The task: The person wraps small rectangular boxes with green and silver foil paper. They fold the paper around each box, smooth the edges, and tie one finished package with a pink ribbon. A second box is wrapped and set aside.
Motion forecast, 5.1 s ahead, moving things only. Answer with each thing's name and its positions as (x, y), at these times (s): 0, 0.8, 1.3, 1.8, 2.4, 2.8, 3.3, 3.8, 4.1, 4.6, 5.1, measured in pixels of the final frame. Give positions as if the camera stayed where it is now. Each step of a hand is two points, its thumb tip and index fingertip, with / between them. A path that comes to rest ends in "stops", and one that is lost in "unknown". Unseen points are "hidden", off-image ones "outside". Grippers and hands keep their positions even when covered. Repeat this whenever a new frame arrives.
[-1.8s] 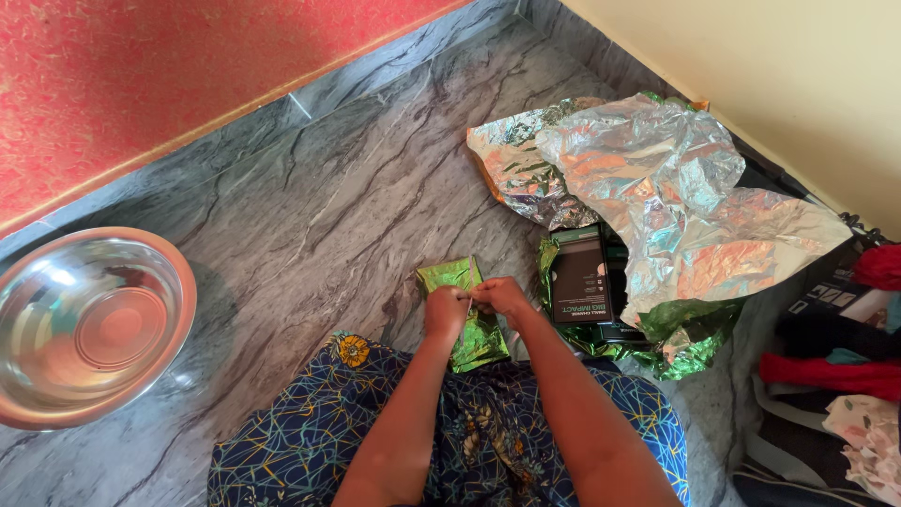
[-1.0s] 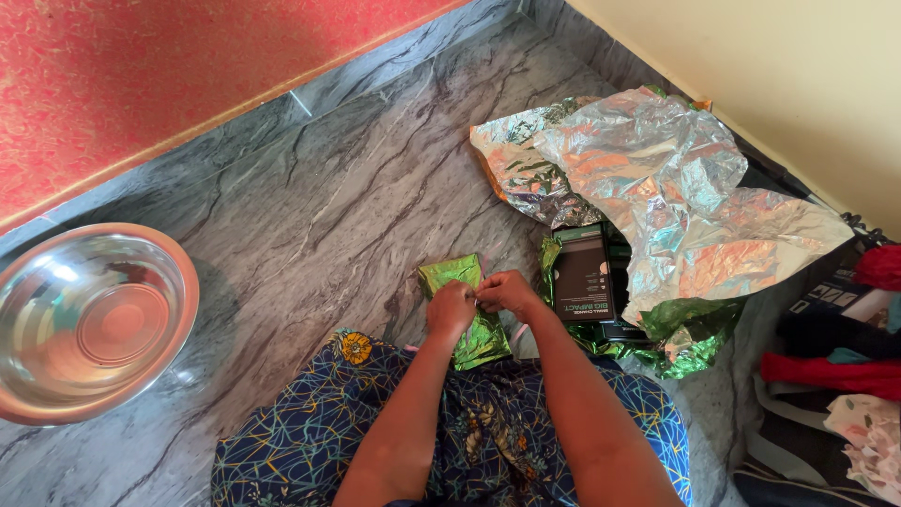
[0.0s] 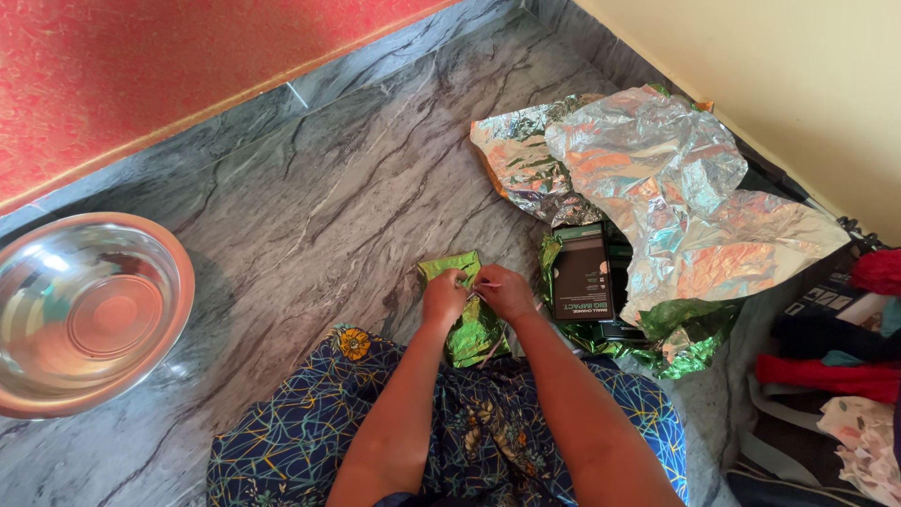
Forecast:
green foil-wrapped package: (465, 310) (463, 308) (464, 309) (467, 309) (467, 310) (466, 308) (466, 306) (465, 309) (465, 309) (466, 300) (438, 280)
pink ribbon: (472, 286) (474, 284) (474, 286) (478, 291) (479, 292) (479, 292) (476, 293) (475, 294) (476, 288) (468, 282) (444, 261)
left hand: (462, 287)/(464, 277) (470, 287)/(468, 286) (468, 290)/(466, 288) (470, 292)/(465, 292) (474, 288)/(468, 291) (472, 297)/(466, 292) (463, 295)/(462, 284) (461, 294)/(460, 288) (462, 288)/(451, 274) (458, 304)/(436, 293) (431, 283)/(405, 271)
right hand: (475, 288)/(479, 283) (475, 288)/(481, 282) (478, 285)/(479, 283) (485, 289)/(490, 285) (490, 286)/(493, 284) (489, 285)/(493, 282) (494, 282)/(507, 283) (499, 283)/(510, 285) (492, 278)/(494, 286) (482, 284)/(488, 286) (477, 281)/(472, 272)

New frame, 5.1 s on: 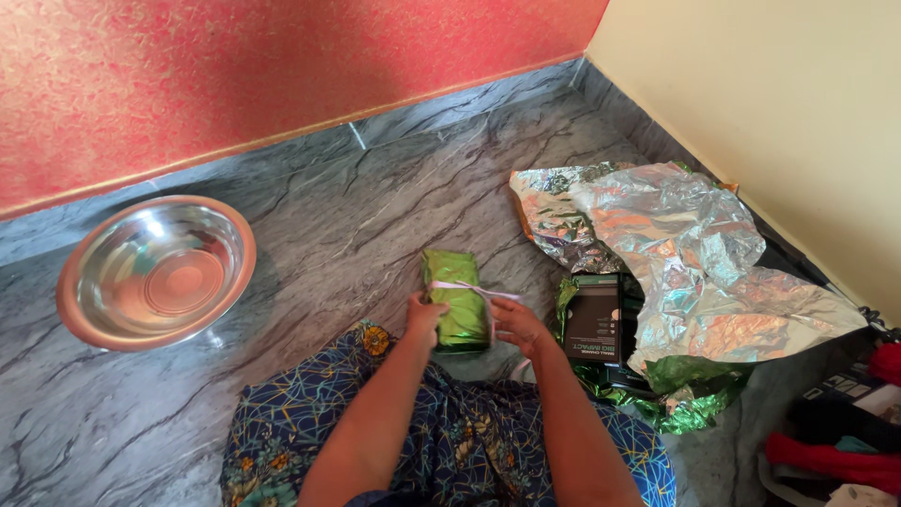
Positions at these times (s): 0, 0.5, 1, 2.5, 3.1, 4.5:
green foil-wrapped package: (456, 297) (362, 247) (346, 234) stops
pink ribbon: (465, 286) (371, 233) (355, 218) (375, 228) stops
black rectangular box: (593, 320) (593, 320) (593, 320) (579, 298) (485, 325) hidden
green and silver foil sheet: (669, 230) (669, 230) (669, 230) (669, 230) (669, 230) (594, 276)
left hand: (449, 304)/(428, 291) (351, 248)/(327, 235) (326, 238)/(300, 227) (482, 330)/(478, 312) (485, 327)/(474, 295) (462, 289)/(447, 281)
right hand: (492, 307)/(489, 300) (491, 311)/(492, 308) (495, 306)/(496, 302) (562, 334)/(607, 313) (504, 337)/(507, 325) (500, 314)/(504, 286)

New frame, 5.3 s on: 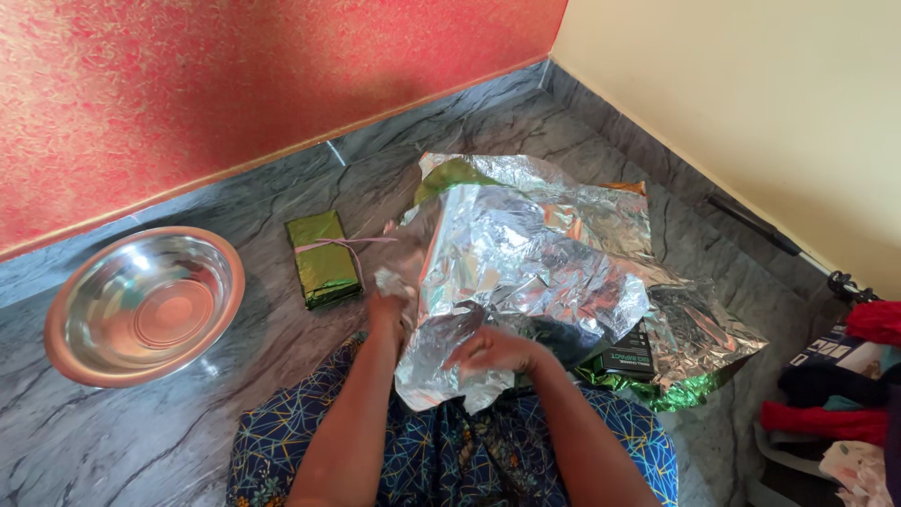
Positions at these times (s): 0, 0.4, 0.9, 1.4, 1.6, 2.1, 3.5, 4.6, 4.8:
green and silver foil sheet: (507, 279) (436, 227) (438, 236) (461, 250) (476, 259) (496, 274) (498, 286) (460, 294) (463, 296)
left hand: (394, 285)/(389, 289) (304, 260)/(305, 257) (321, 264)/(327, 264) (348, 299)/(342, 305) (371, 331)/(357, 327) (410, 328)/(397, 318) (345, 251)/(340, 234) (420, 319)/(395, 282) (419, 318)/(397, 280)
right hand: (465, 373)/(456, 371) (531, 314)/(549, 287) (489, 327)/(504, 289) (558, 311)/(578, 274) (572, 294)/(592, 275) (631, 291)/(636, 285) (542, 282)/(552, 255) (487, 286)/(498, 255) (540, 279)/(558, 257)

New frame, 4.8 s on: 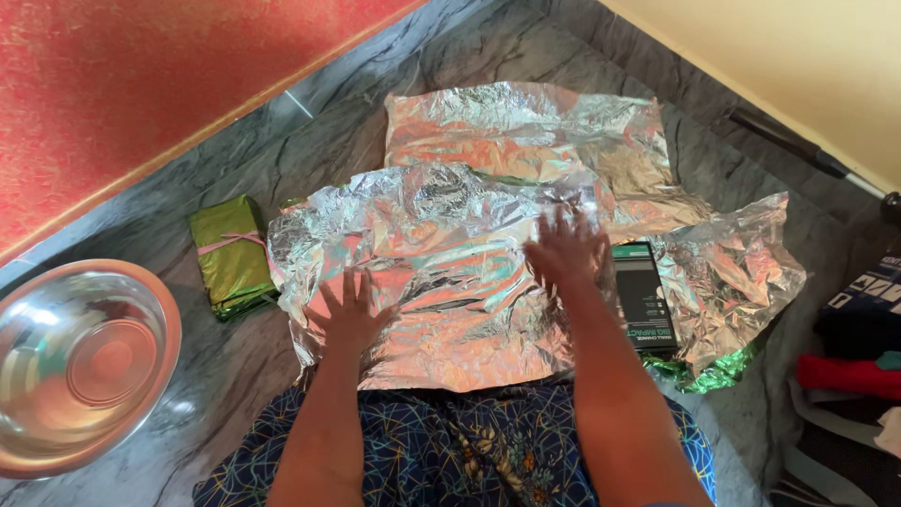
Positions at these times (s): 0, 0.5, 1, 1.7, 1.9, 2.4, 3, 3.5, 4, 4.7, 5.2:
black rectangular box: hidden hidden hidden hidden hidden hidden (676, 253) (512, 252) (449, 300) (480, 283) (441, 301)
green and silver foil sheet: (443, 276) (443, 274) (464, 291) (452, 260) (452, 270) (422, 276) (449, 235) (455, 259) (439, 260) (476, 265) (469, 276)
left hand: (395, 312)/(364, 272) (394, 313)/(364, 272) (465, 380)/(452, 321) (359, 288)/(363, 282) (336, 286)/(330, 275) (344, 286)/(335, 269) (404, 311)/(401, 286) (465, 381)/(458, 330) (467, 386)/(460, 341) (396, 338)/(365, 306) (369, 334)/(364, 335)
right hand: (526, 247)/(545, 217) (527, 233)/(546, 207) (527, 288)/(545, 251) (609, 292)/(616, 293) (563, 330)/(573, 319) (520, 313)/(526, 273) (656, 274)/(712, 243) (526, 269)/(564, 235) (453, 324)/(487, 273) (469, 320)/(508, 265) (432, 339)/(471, 288)

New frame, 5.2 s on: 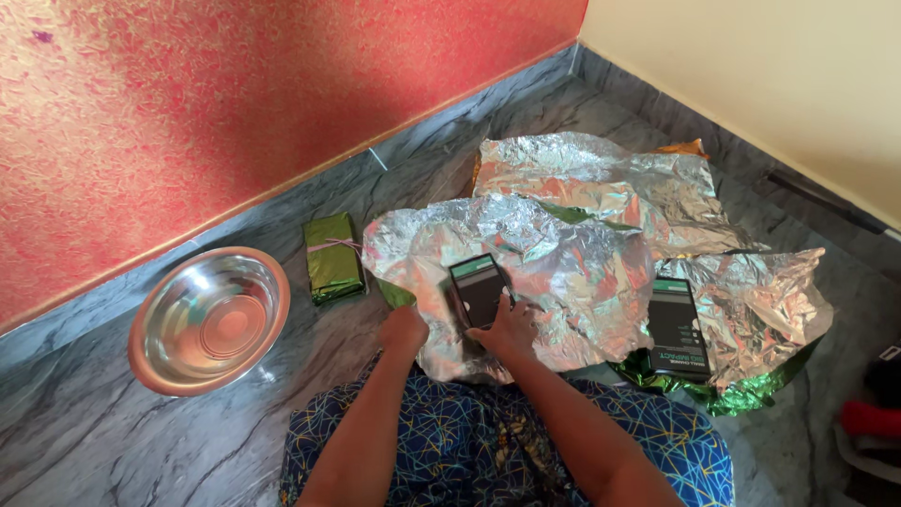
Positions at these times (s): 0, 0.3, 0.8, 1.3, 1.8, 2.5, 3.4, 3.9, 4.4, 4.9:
black rectangular box: (480, 293) (480, 294) (477, 294) (477, 291) (473, 269) hidden hidden hidden hidden hidden
green and silver foil sheet: (507, 284) (507, 285) (507, 286) (524, 280) (529, 278) (531, 276) (536, 282) (532, 278) stops
left hand: (415, 324)/(411, 326) (414, 308)/(412, 314) (412, 319)/(415, 308) (447, 317)/(454, 297) (514, 329)/(516, 307) (518, 333)/(517, 318) (520, 377)/(520, 341) (512, 381)/(519, 344) (501, 349)/(495, 326) (497, 356)/(498, 326)
right hand: (469, 333)/(507, 294) (468, 339)/(504, 296) (465, 337)/(506, 295) (465, 336)/(504, 294) (521, 292)/(534, 287) (532, 294)/(541, 297) (552, 287)/(556, 287) (482, 345)/(483, 309) (498, 320)/(512, 296) (502, 331)/(517, 326)

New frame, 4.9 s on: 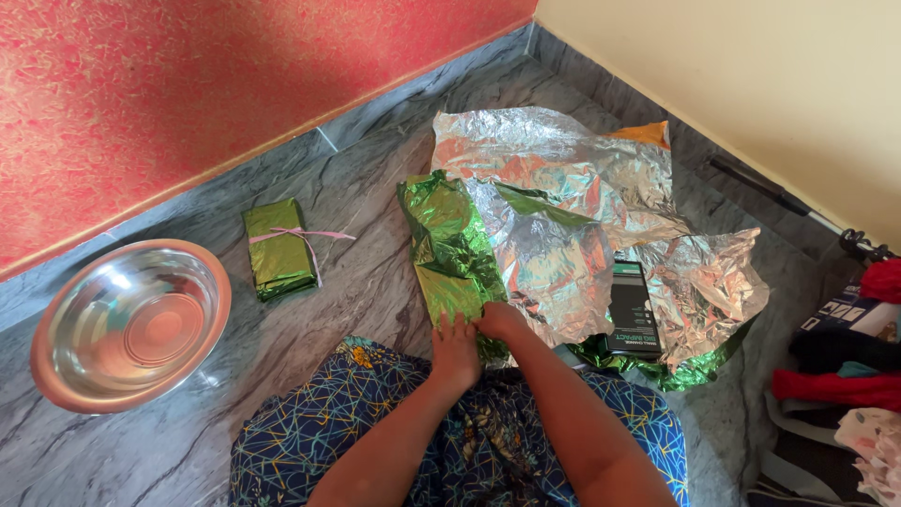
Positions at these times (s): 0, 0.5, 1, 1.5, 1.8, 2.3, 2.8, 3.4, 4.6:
green and silver foil sheet: (504, 265) (508, 268) (510, 272) (517, 271) stops
left hand: (471, 348)/(470, 318) (471, 362)/(468, 355) (483, 347)/(473, 308) (487, 366)/(479, 321) (490, 369)/(480, 315) (487, 372)/(479, 315) (490, 373)/(480, 314) (463, 324)/(443, 296) (501, 354)/(487, 310)
right hand: (473, 322)/(487, 316) (475, 332)/(492, 345) (471, 303)/(484, 299) (434, 310)/(422, 288) (429, 288)/(422, 259) (452, 251)/(453, 233) (477, 314)/(480, 291) (511, 296)/(532, 289) (532, 271)/(530, 287)

